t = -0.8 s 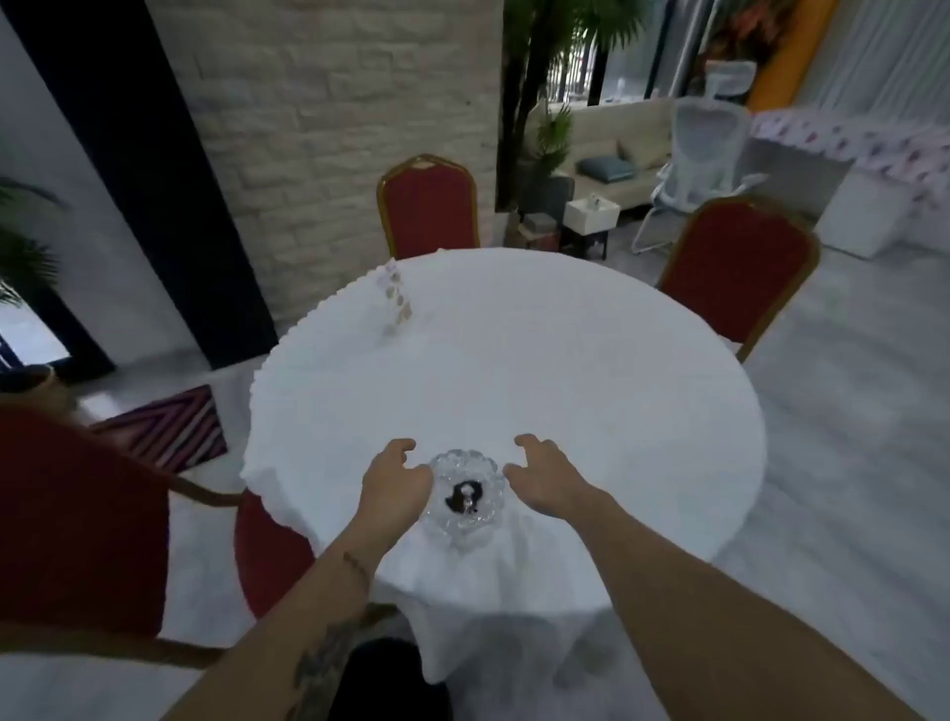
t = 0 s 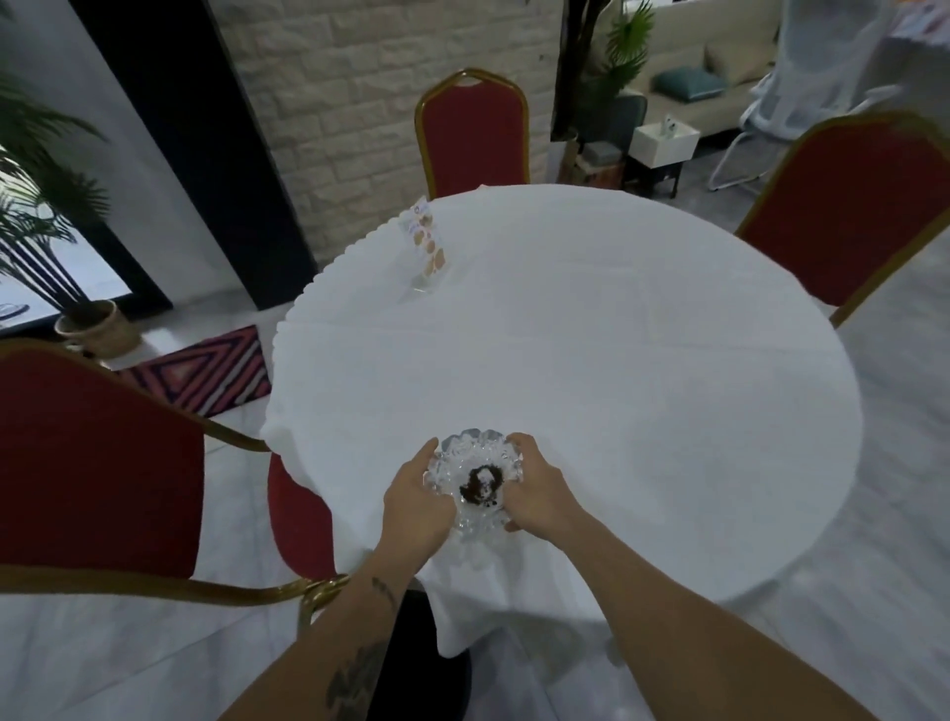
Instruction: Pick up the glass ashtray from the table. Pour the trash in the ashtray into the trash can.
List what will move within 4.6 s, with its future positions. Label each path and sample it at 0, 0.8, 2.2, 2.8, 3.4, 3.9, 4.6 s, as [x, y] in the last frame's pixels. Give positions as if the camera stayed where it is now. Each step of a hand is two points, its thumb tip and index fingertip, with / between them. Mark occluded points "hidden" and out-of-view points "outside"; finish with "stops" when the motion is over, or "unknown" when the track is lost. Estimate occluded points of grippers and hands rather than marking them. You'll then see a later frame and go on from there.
glass ashtray: [475, 479] outside [390, 671] [385, 680] [382, 681] stops
left hand: [444, 499]/[435, 440] outside/[218, 659] [368, 672]/[377, 645] [359, 693]/[375, 655] [358, 691]/[377, 659] [350, 686]/[371, 663] [347, 678]/[369, 656]
right hand: [513, 490]/[502, 443] [315, 708]/[302, 636] [418, 664]/[409, 631] [420, 682]/[400, 665] [409, 685]/[392, 665] [408, 679]/[390, 657] [393, 689]/[381, 664]

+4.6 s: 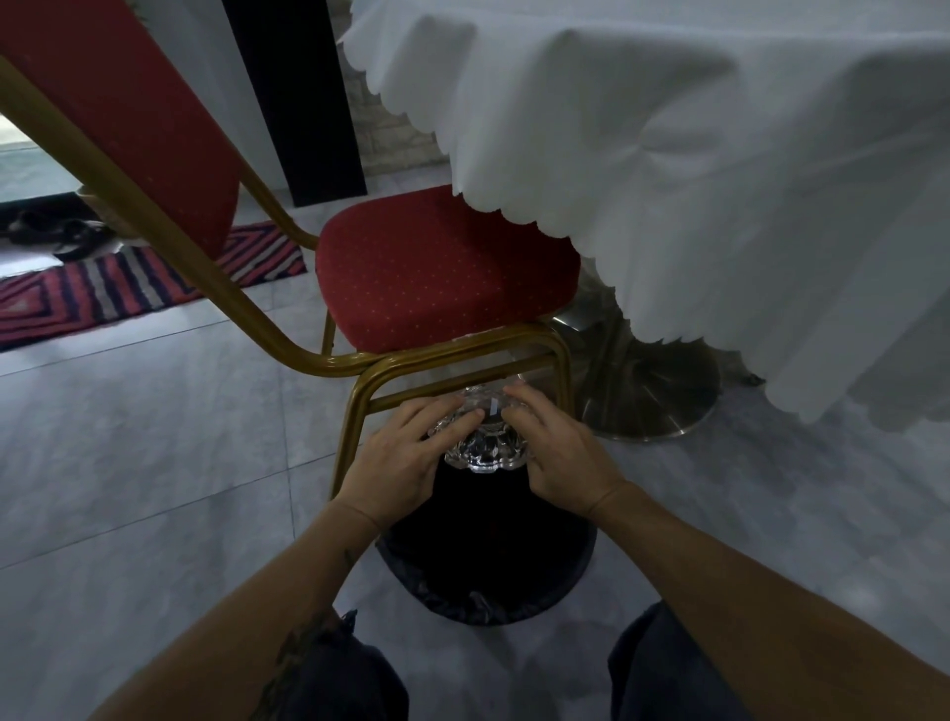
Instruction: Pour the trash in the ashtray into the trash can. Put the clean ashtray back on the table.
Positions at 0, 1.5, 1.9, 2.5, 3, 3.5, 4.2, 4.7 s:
glass ashtray: [487, 431] [466, 447] [436, 394] outside outside outside outside outside
left hand: [436, 442]/[474, 406] [422, 424]/[431, 388] [380, 364]/[394, 333] outside outside outside outside outside
right hand: [518, 443]/[496, 409] [510, 434]/[486, 380] [488, 383]/[465, 332] outside outside outside outside outside

